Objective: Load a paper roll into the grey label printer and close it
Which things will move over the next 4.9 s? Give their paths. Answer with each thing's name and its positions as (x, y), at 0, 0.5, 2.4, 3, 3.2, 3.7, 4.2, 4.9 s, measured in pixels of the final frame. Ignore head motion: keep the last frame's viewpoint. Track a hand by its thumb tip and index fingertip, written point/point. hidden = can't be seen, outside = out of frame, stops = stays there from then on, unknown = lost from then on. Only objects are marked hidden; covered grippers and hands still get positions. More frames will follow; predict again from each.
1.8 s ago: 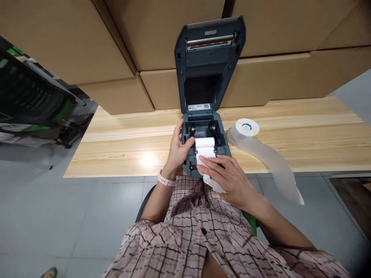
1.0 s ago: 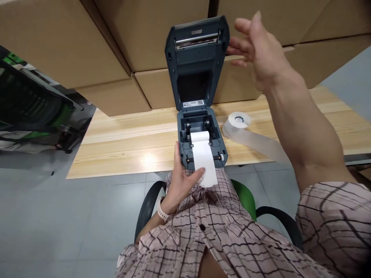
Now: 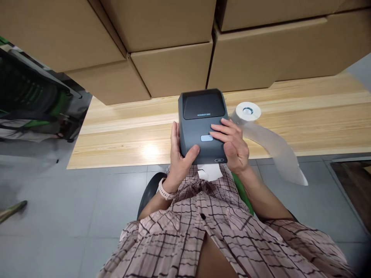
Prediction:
grey label printer: (203, 127) (204, 128) (201, 108) stops
small white paper roll: hidden hidden (202, 130) (202, 130) (202, 130) (201, 122) (203, 129) (215, 111)
left hand: (198, 144)/(176, 120) (209, 168)/(215, 186) (192, 126)/(181, 103) (192, 127)/(171, 94) (192, 126)/(170, 97) (191, 128)/(174, 98) (192, 126)/(173, 99) (189, 125)/(175, 99)
right hand: (226, 146)/(208, 135) (228, 147)/(206, 135) (219, 71)/(235, 20) (212, 90)/(205, 81) (207, 79)/(201, 64) (199, 104)/(193, 109) (203, 120)/(198, 125) (222, 109)/(212, 98)

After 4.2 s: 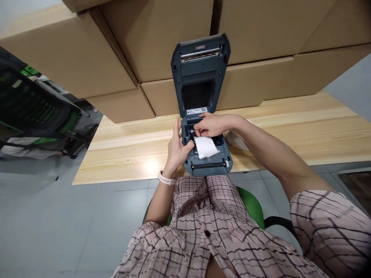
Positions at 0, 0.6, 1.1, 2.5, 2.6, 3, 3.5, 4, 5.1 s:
grey label printer: (202, 122) (202, 123) (201, 122) (203, 122) (202, 123) (202, 119) (201, 121) (201, 123) (205, 129)
small white paper roll: (204, 143) (214, 127) (307, 125) (233, 113) stops
large white label roll: (235, 139) (235, 139) (235, 139) (250, 131) (239, 132) (203, 135) (197, 132) (201, 132) (202, 133)
left hand: (195, 140)/(177, 117) (192, 139)/(178, 117) (191, 140)/(179, 119) (189, 140)/(179, 121) (190, 140)/(179, 121) (189, 139)/(177, 119) (188, 140)/(181, 121) (189, 138)/(184, 123) (207, 193)/(217, 181)
right hand: (204, 134)/(200, 139) (220, 125)/(211, 115) (290, 132)/(287, 120) (240, 136)/(234, 123) unknown

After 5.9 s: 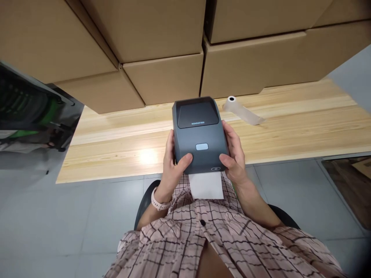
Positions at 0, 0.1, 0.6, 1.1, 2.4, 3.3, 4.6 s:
grey label printer: (199, 137) (200, 134) (200, 136) (198, 135) (200, 134) (195, 113) (196, 114)
large white label roll: hidden hidden hidden hidden hidden (195, 126) (228, 121)
left hand: (191, 152)/(173, 127) (192, 152)/(174, 128) (205, 186)/(204, 191) (172, 169)/(173, 180) (170, 169)/(173, 147) (185, 133)/(175, 116) (180, 137)/(177, 112)
right hand: (218, 156)/(226, 126) (218, 155)/(226, 124) (218, 154)/(222, 125) (215, 163)/(199, 149) unknown

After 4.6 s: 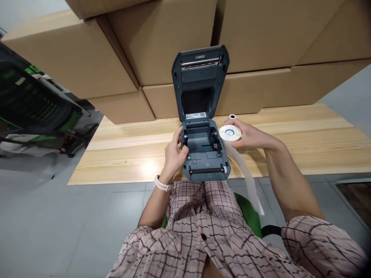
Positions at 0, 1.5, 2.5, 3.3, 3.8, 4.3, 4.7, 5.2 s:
grey label printer: (201, 128) (200, 128) (200, 128) (200, 129) (201, 128) (205, 136) (204, 148) (204, 156)
small white paper roll: (232, 118) (199, 148) (202, 149) (203, 149) (203, 149) (203, 150) hidden hidden
left hand: (186, 147)/(184, 126) (185, 148)/(186, 129) (190, 145)/(180, 126) (194, 142)/(183, 125) (201, 166)/(183, 140) (199, 173)/(171, 144) (198, 163)/(183, 139) (193, 180)/(185, 170)
right hand: (227, 145)/(222, 128) (201, 157)/(189, 144) (198, 196)/(193, 167) (200, 189)/(192, 167) (256, 95)/(243, 84) unknown

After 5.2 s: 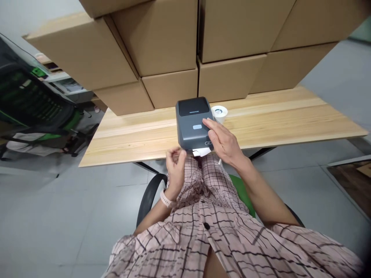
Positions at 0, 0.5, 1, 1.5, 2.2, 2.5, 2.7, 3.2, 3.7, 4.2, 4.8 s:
grey label printer: (195, 124) (196, 125) (195, 122) (196, 118) (193, 107) (193, 107) (193, 107) (194, 108) (193, 108) stops
small white paper roll: hidden hidden hidden hidden (195, 126) (195, 124) (195, 126) (265, 104) (232, 111) hidden hidden
large white label roll: (219, 114) (219, 114) (219, 114) (219, 114) (219, 114) (219, 114) (219, 114) (219, 114) (219, 114) (219, 113) (201, 101)
right hand: (209, 131)/(199, 121) (209, 131)/(199, 124) (198, 128)/(194, 131) (216, 132)/(217, 110) (194, 37)/(198, 22) (192, 110)/(190, 115) (190, 123)/(192, 129) (257, 95)/(239, 101) (229, 114)/(238, 113) (218, 124)/(209, 109) (198, 116)/(193, 99)

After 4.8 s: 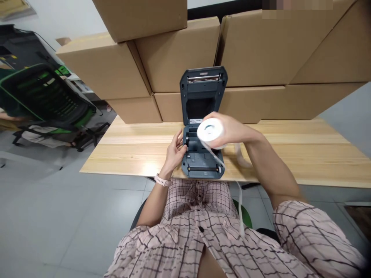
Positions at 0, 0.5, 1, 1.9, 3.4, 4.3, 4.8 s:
grey label printer: (202, 128) (201, 129) (201, 130) (201, 131) (203, 135) (202, 147) (203, 148)
large white label roll: (210, 131) (199, 142) (199, 141) (200, 141) (201, 142) hidden hidden
left hand: (187, 145)/(183, 129) (187, 146)/(184, 129) (188, 145)/(186, 132) (187, 145)/(185, 133) (194, 172)/(176, 148) (190, 157)/(181, 140) (204, 187)/(200, 194)
right hand: (205, 146)/(202, 125) (188, 152)/(191, 141) (200, 175)/(196, 159) (194, 183)/(194, 165) (249, 101)/(217, 94) (227, 170)/(208, 158) (229, 166)/(209, 160)

